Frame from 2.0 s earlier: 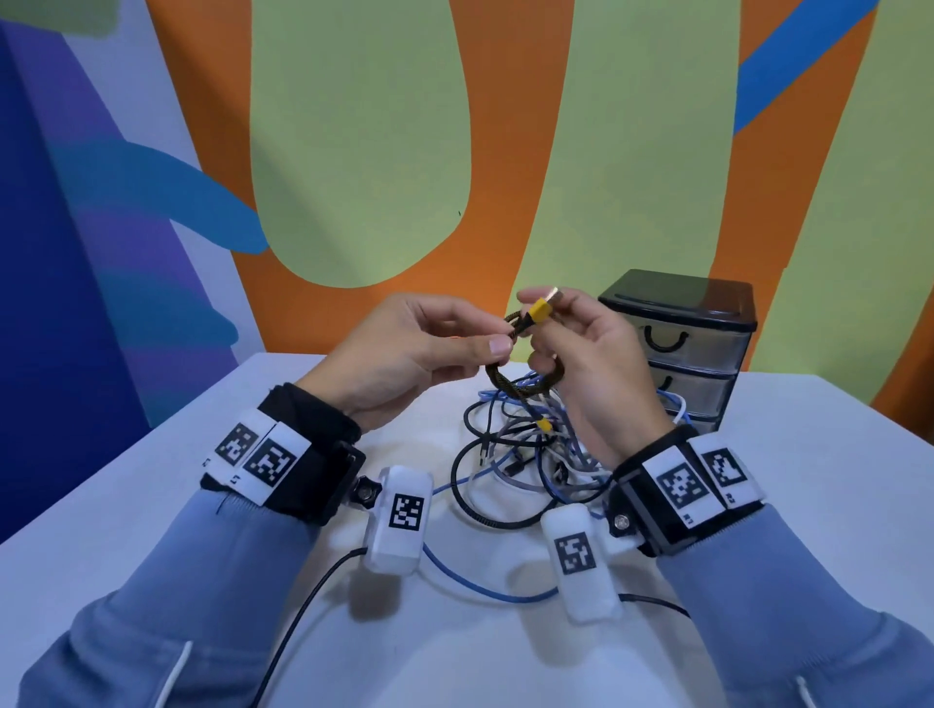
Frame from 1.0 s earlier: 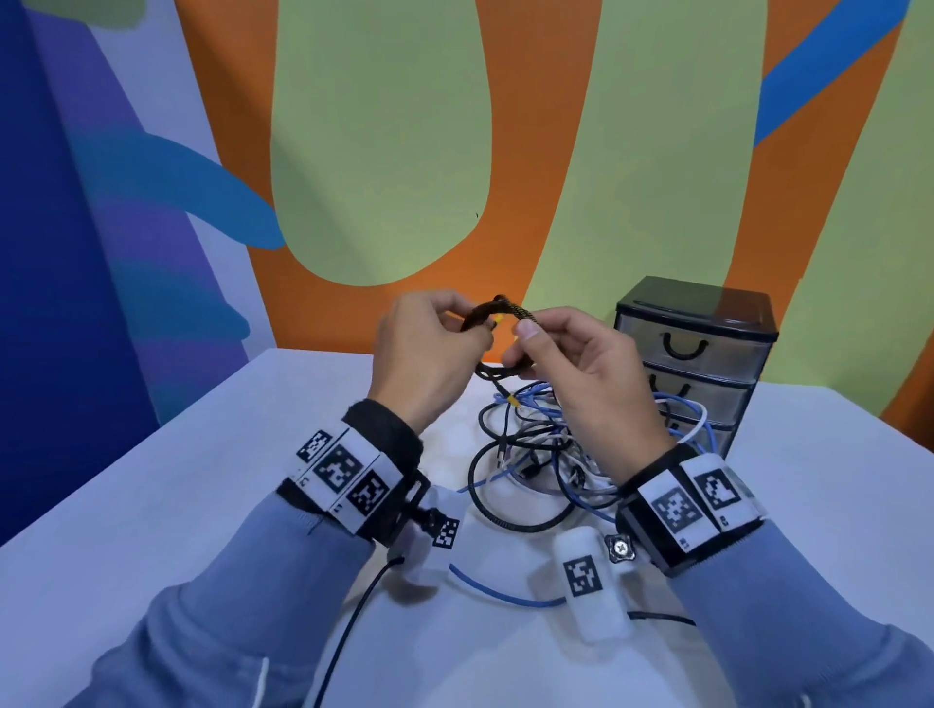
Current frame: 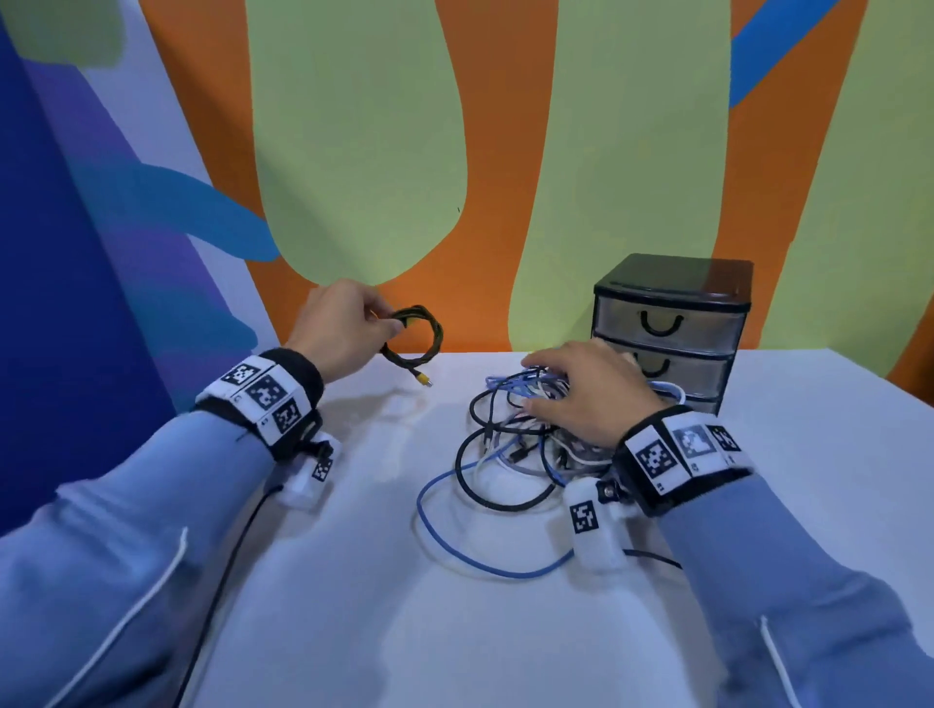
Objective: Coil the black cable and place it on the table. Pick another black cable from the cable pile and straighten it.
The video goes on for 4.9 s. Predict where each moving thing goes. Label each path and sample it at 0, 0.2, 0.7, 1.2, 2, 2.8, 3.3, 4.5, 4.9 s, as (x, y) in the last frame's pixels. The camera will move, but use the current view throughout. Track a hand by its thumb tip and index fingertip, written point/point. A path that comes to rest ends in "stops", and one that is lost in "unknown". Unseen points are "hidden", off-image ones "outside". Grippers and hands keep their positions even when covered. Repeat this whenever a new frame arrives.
coiled black cable with yellow plugs: (413, 337) (371, 363) (343, 375) stops
thin black USB cable: (493, 409) (502, 401) (497, 360) (482, 322) (488, 319) (535, 326) (538, 354) (434, 262) (466, 299)
tangled pile of blue, white and black cables: (525, 445) (530, 441) (529, 439) (524, 424) (509, 439) (505, 447) (508, 435) (471, 417) (476, 430)
left hand: (400, 321)/(394, 326) (359, 350)/(345, 360) (450, 327)/(432, 342) (445, 313)/(453, 317) (478, 330)/(477, 302) (447, 382)/(463, 373) (447, 338)/(451, 319) (384, 247)/(398, 257) (457, 295)/(450, 318)
right hand: (518, 396)/(520, 360) (524, 389)/(527, 379) (526, 355)/(526, 359) (542, 325)/(554, 326) (521, 324)/(524, 357) (569, 291)/(560, 308) (571, 316)/(564, 318) (496, 319)/(505, 331) (491, 314)/(493, 300)

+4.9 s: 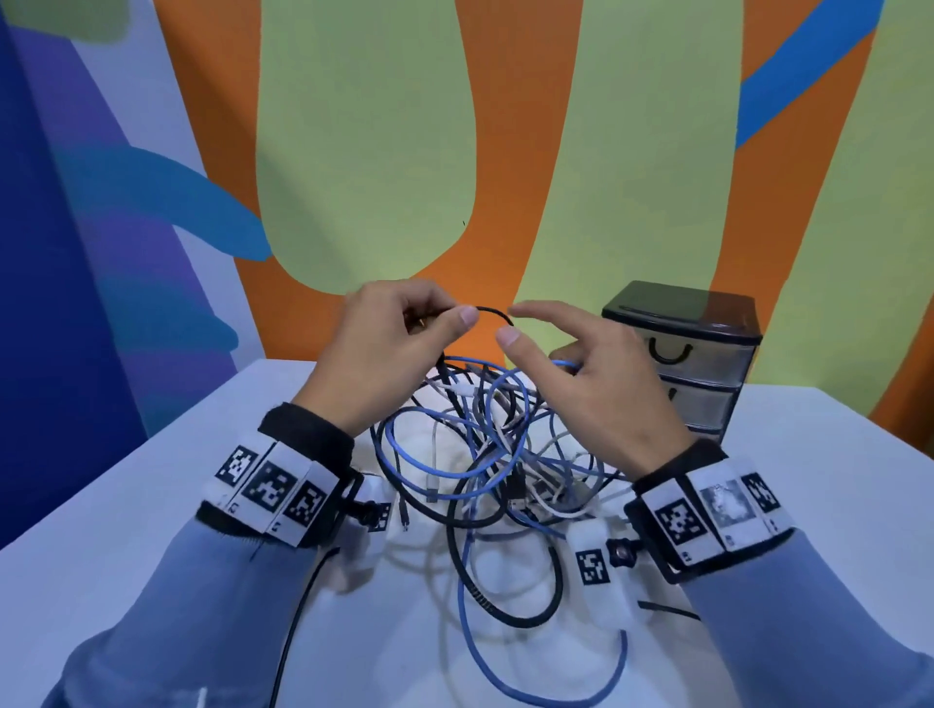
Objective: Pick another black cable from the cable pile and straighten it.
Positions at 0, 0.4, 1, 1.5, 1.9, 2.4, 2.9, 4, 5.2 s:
thin black USB cable: (492, 311) (474, 297) (476, 292) (321, 265) (326, 271) (384, 390) (422, 396) (444, 285) (449, 393)
tangled pile of blue, white and black cables: (493, 453) (493, 455) (493, 470) (491, 478) (507, 472) (524, 452) (526, 453) (534, 471) (516, 462)
left hand: (471, 307)/(461, 331) (437, 277)/(444, 288) (447, 288)/(447, 294) (321, 230)/(322, 234) (301, 242)/(319, 270) (406, 377)/(392, 373) (441, 372)/(445, 389) (392, 253)/(402, 243) (439, 364)/(442, 383)
right hand: (509, 329)/(508, 315) (491, 378)/(509, 408) (475, 398)/(480, 363) (496, 459)/(475, 343) (517, 357)/(518, 377) (554, 319)/(549, 336) (556, 314)/(549, 331) (520, 362)/(539, 352) (533, 470)/(515, 441)

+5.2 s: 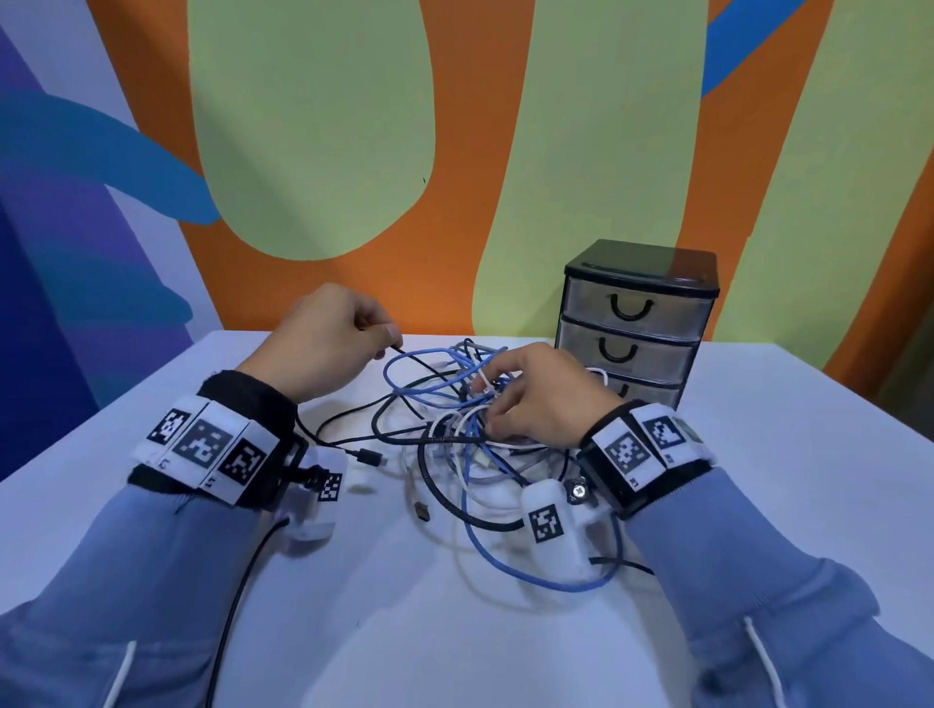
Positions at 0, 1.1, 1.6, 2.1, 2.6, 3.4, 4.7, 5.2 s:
thin black USB cable: (409, 356) (476, 357) (529, 261) (489, 262) (421, 200) (419, 268) (428, 265) (420, 286)
tangled pile of blue, white and black cables: (479, 423) (469, 401) (473, 376) (474, 401) (467, 395) (450, 425) (480, 393) (483, 392)
left hand: (397, 327)/(401, 346) (465, 381)/(474, 355) (430, 390)/(459, 359) (456, 275)/(456, 279) (381, 184)/(385, 184) (385, 266)/(395, 268) (499, 462)/(519, 341) (496, 379)/(490, 389)
right hand: (497, 430)/(478, 403) (484, 364)/(492, 324) (559, 280)/(549, 250) (489, 296)/(468, 273) (514, 284)/(502, 302) (487, 432)/(472, 444) (514, 455)/(489, 310) (514, 369)/(492, 316)

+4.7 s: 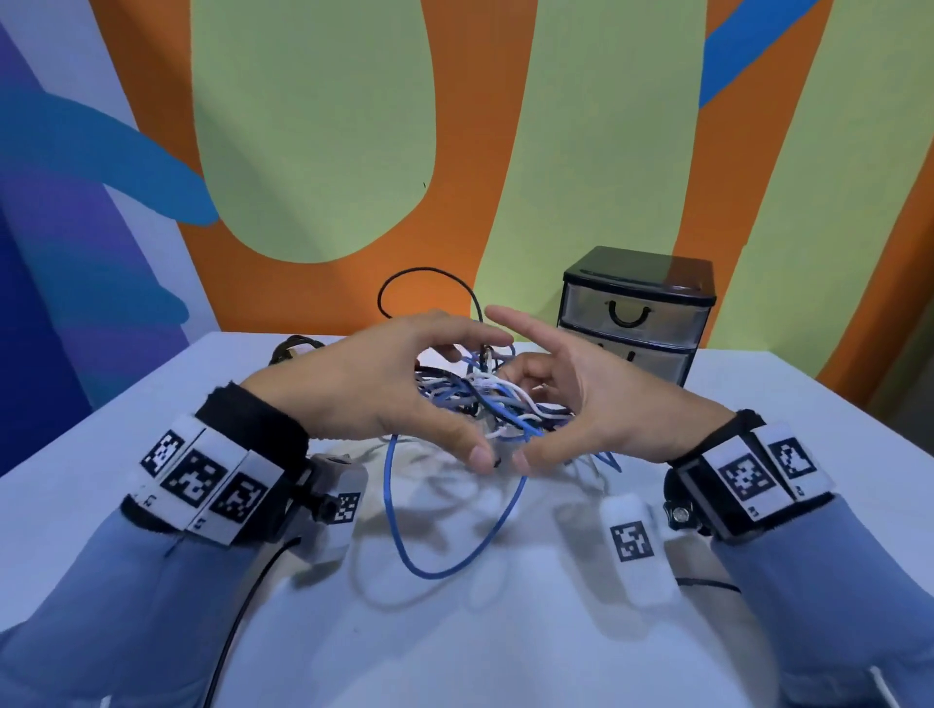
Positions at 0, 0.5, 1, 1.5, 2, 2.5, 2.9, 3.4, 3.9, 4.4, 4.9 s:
thin black USB cable: (429, 270) (420, 291) (417, 291) (413, 298) (532, 278) (533, 291) (522, 289) (484, 249) (437, 248) (476, 205) (553, 206)
tangled pile of blue, white and black cables: (479, 399) (482, 398) (486, 390) (476, 389) (482, 362) (481, 390) (476, 406) (470, 402) (463, 398) (461, 425) (464, 422)
left hand: (498, 467)/(518, 346) (496, 385)/(489, 395) (478, 374)/(478, 385) (486, 354)/(472, 383) (455, 317)/(452, 336) (492, 352)/(472, 270) (506, 337)/(496, 354) (466, 249)/(459, 263) (449, 270)/(447, 210) (484, 277)/(462, 211) (486, 317)/(490, 317)
right hand: (513, 460)/(488, 316) (513, 375)/(492, 322) (507, 381)/(516, 343) (507, 365)/(506, 360) (562, 284)/(567, 259) (557, 281)/(537, 288) (511, 311)/(508, 292) (508, 358)/(482, 363) (495, 368)/(484, 368) (460, 366)/(458, 372) (475, 363)/(467, 340)

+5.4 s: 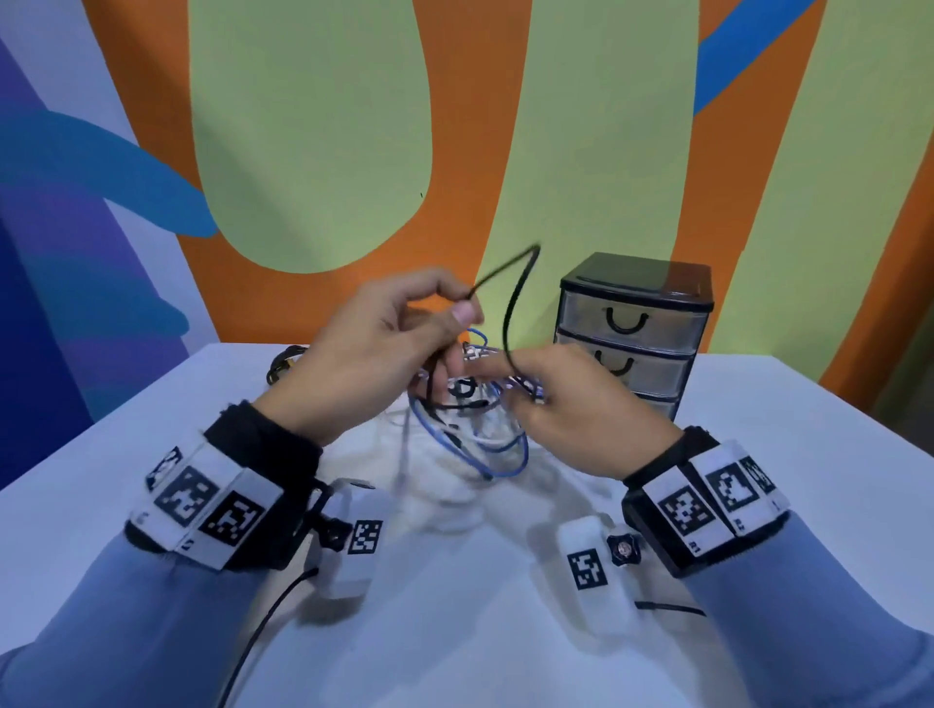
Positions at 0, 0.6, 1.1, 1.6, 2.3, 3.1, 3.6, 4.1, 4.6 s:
thin black USB cable: (511, 261) (416, 312) (480, 359) (455, 310) (407, 294) (451, 374) (470, 310) (472, 325) (393, 249)
tangled pile of blue, white and black cables: (470, 406) (454, 401) (472, 422) (446, 408) (499, 369) (493, 398) (467, 413) (463, 446) (491, 400)
left hand: (466, 306)/(469, 316) (306, 262)/(356, 260) (495, 338)/(474, 335) (441, 273)/(435, 299) (412, 252)/(380, 293) (455, 348)/(473, 341) (442, 304)/(453, 286) (466, 301)/(485, 298) (348, 229)/(367, 216)
right hand: (511, 391)/(455, 373) (521, 332)/(508, 341) (489, 387)/(486, 354) (502, 407)/(490, 382) (622, 279)/(596, 314) (584, 273)/(573, 308) (522, 357)/(522, 365) (464, 404)/(456, 356) (543, 351)/(510, 297)

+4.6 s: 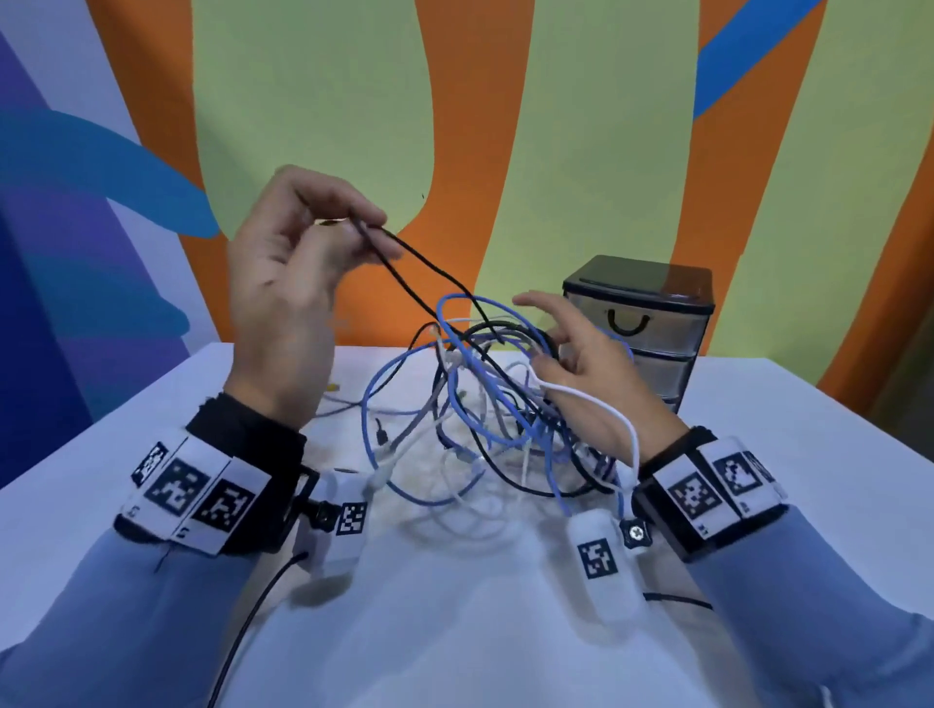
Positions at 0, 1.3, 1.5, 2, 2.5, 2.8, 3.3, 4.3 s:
thin black USB cable: (397, 251) (290, 171) (342, 217) (273, 171) (430, 274) (449, 290) (402, 363) (459, 292)
tangled pile of blue, white and black cables: (493, 401) (507, 429) (487, 448) (487, 448) (487, 448) (487, 448) (482, 456) (517, 452)
left hand: (352, 231)/(371, 218) (221, 132)/(229, 177) (306, 180)/(306, 246) (204, 129)/(221, 175) (381, 250)/(372, 166) (423, 292)/(416, 314) (382, 345)/(367, 364) (415, 233)/(408, 259)
right hand: (543, 353)/(512, 300) (522, 380)/(525, 379) (517, 365)/(528, 342) (496, 364)/(501, 383) (506, 309)/(476, 304) (480, 352)/(466, 312) (492, 520)/(494, 502) (517, 428)/(480, 375)

